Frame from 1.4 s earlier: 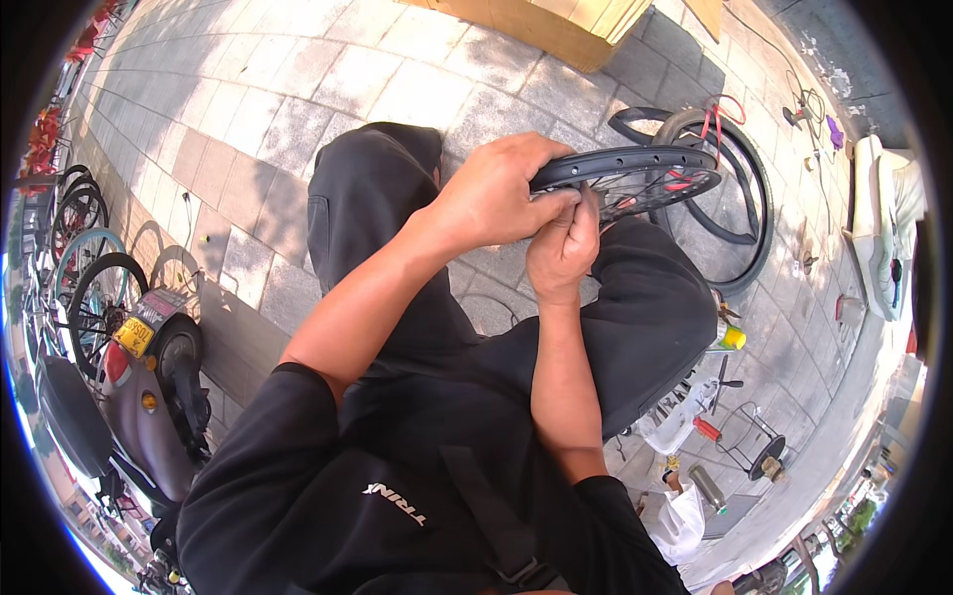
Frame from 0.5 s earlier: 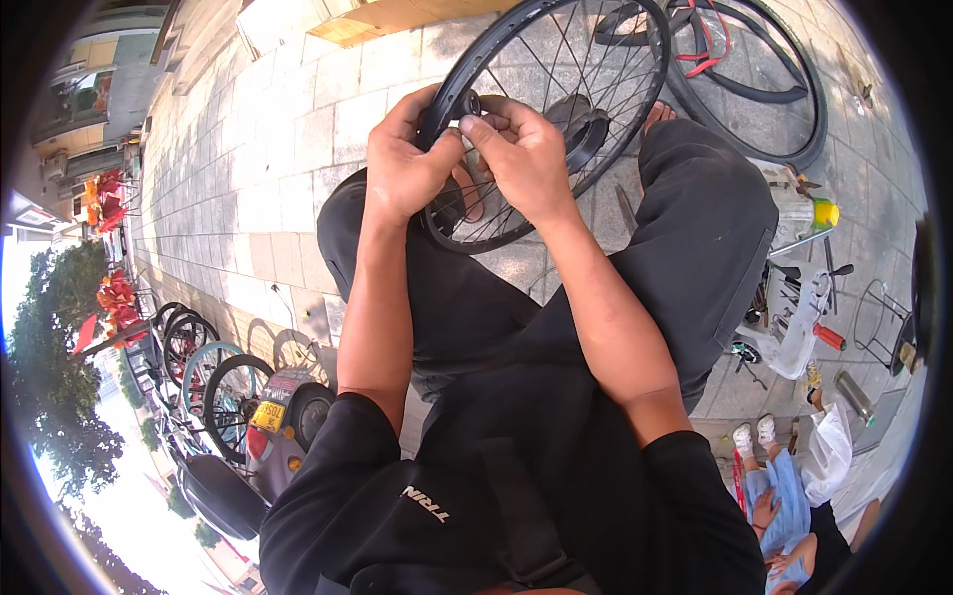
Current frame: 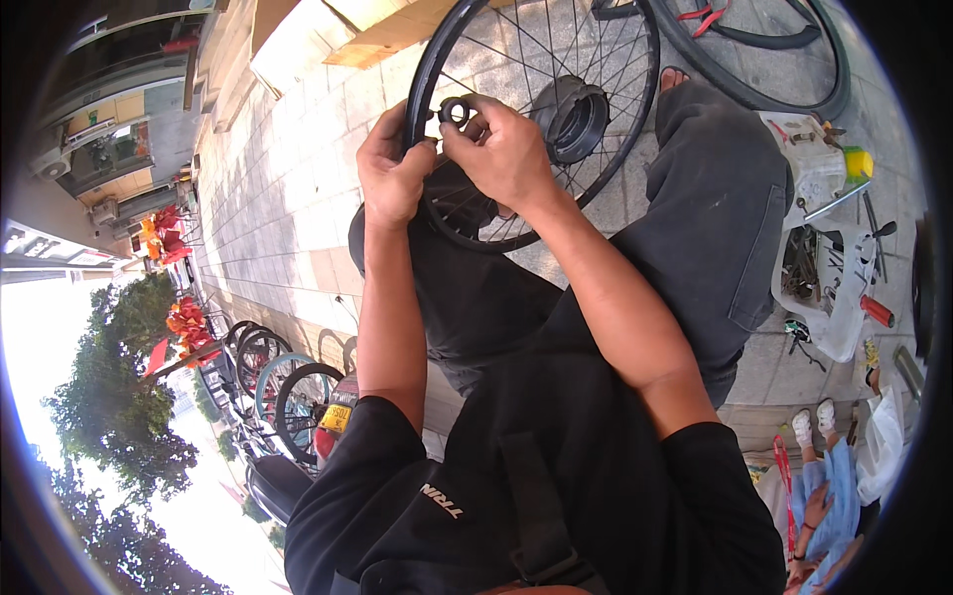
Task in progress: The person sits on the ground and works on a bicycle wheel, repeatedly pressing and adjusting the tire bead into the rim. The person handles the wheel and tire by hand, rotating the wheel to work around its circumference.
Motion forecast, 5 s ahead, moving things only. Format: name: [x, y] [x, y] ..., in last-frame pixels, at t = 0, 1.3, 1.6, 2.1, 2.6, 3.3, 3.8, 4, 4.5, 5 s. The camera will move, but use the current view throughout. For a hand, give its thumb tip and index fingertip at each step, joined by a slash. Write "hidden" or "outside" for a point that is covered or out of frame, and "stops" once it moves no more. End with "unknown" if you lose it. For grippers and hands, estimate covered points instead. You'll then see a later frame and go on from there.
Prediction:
left hand: [427, 144]/[422, 105] [426, 149]/[427, 108] [423, 148]/[427, 109] [419, 149]/[426, 109] [443, 128]/[429, 107] [446, 131]/[428, 110] [441, 128]/[424, 105] [444, 130]/[426, 108] [452, 134]/[427, 114] [434, 145]/[422, 113]
right hand: [445, 130]/[455, 104] [455, 147]/[463, 108] [456, 143]/[455, 104] [462, 139]/[454, 106] [463, 126]/[462, 105] [464, 128]/[460, 109] [468, 127]/[466, 110] [467, 128]/[463, 110] [468, 121]/[460, 112] [455, 145]/[448, 110]

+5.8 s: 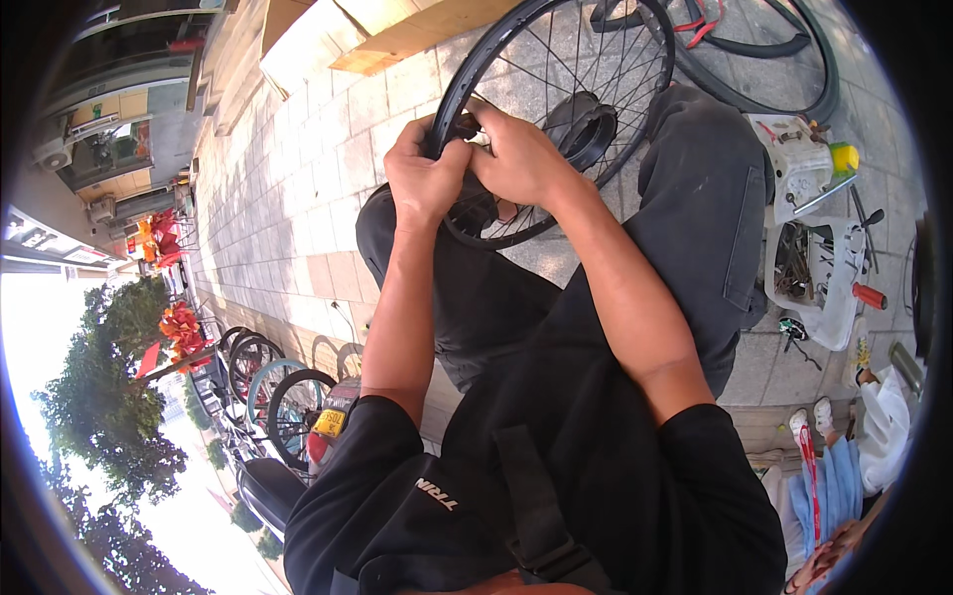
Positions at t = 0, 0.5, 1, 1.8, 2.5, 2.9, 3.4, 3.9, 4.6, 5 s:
left hand: [458, 140]/[449, 122] [467, 140]/[455, 130] [463, 135]/[436, 110] [456, 144]/[445, 119] [455, 148]/[445, 112] [455, 143]/[442, 114] [452, 143]/[441, 113] [453, 145]/[445, 116] [427, 128]/[442, 111] [436, 126]/[453, 110]
right hand: [476, 150]/[464, 113] [476, 144]/[471, 106] [481, 119]/[473, 117] [474, 135]/[465, 116] [476, 107]/[471, 111] [468, 129]/[463, 120] [477, 113]/[473, 119] [468, 138]/[463, 117] [474, 116]/[474, 119] [483, 114]/[483, 120]

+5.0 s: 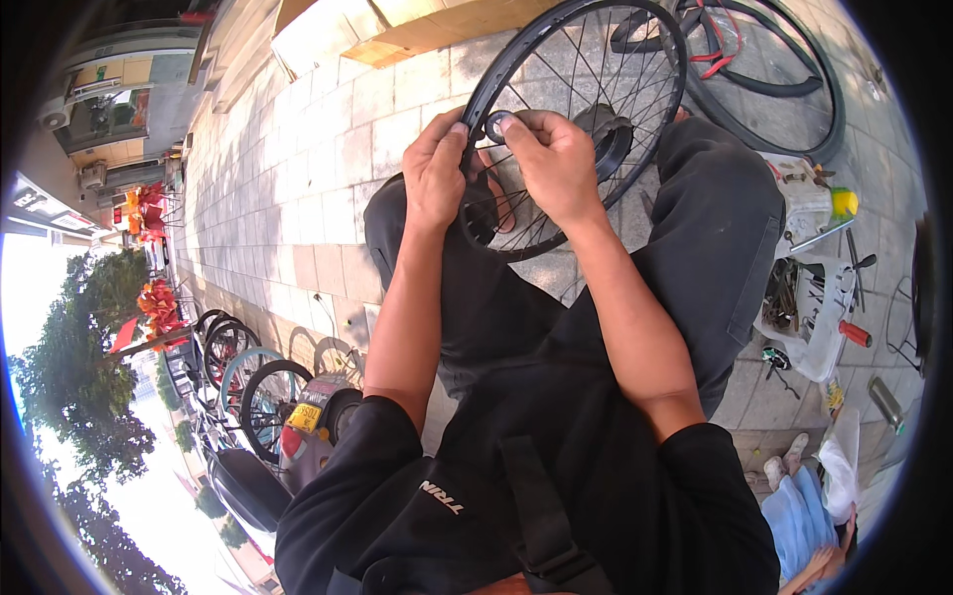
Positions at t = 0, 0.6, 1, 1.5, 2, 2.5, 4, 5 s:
small round black spoke wrench: [500, 126] [494, 140] [491, 140] [489, 144] [491, 139] [493, 139] [489, 141] [532, 144]
left hand: [457, 128]/[474, 114] [453, 120]/[470, 106] [452, 119]/[468, 105] [448, 121]/[466, 106] [446, 120]/[463, 106] [447, 120]/[462, 106] [451, 119]/[462, 105] [518, 160]/[499, 101]
right hand: [508, 122]/[505, 128] [506, 136]/[499, 136] [507, 141]/[501, 129] [508, 145]/[498, 131] [499, 152]/[494, 126] [507, 142]/[498, 127] [496, 149]/[500, 138] [531, 154]/[542, 142]

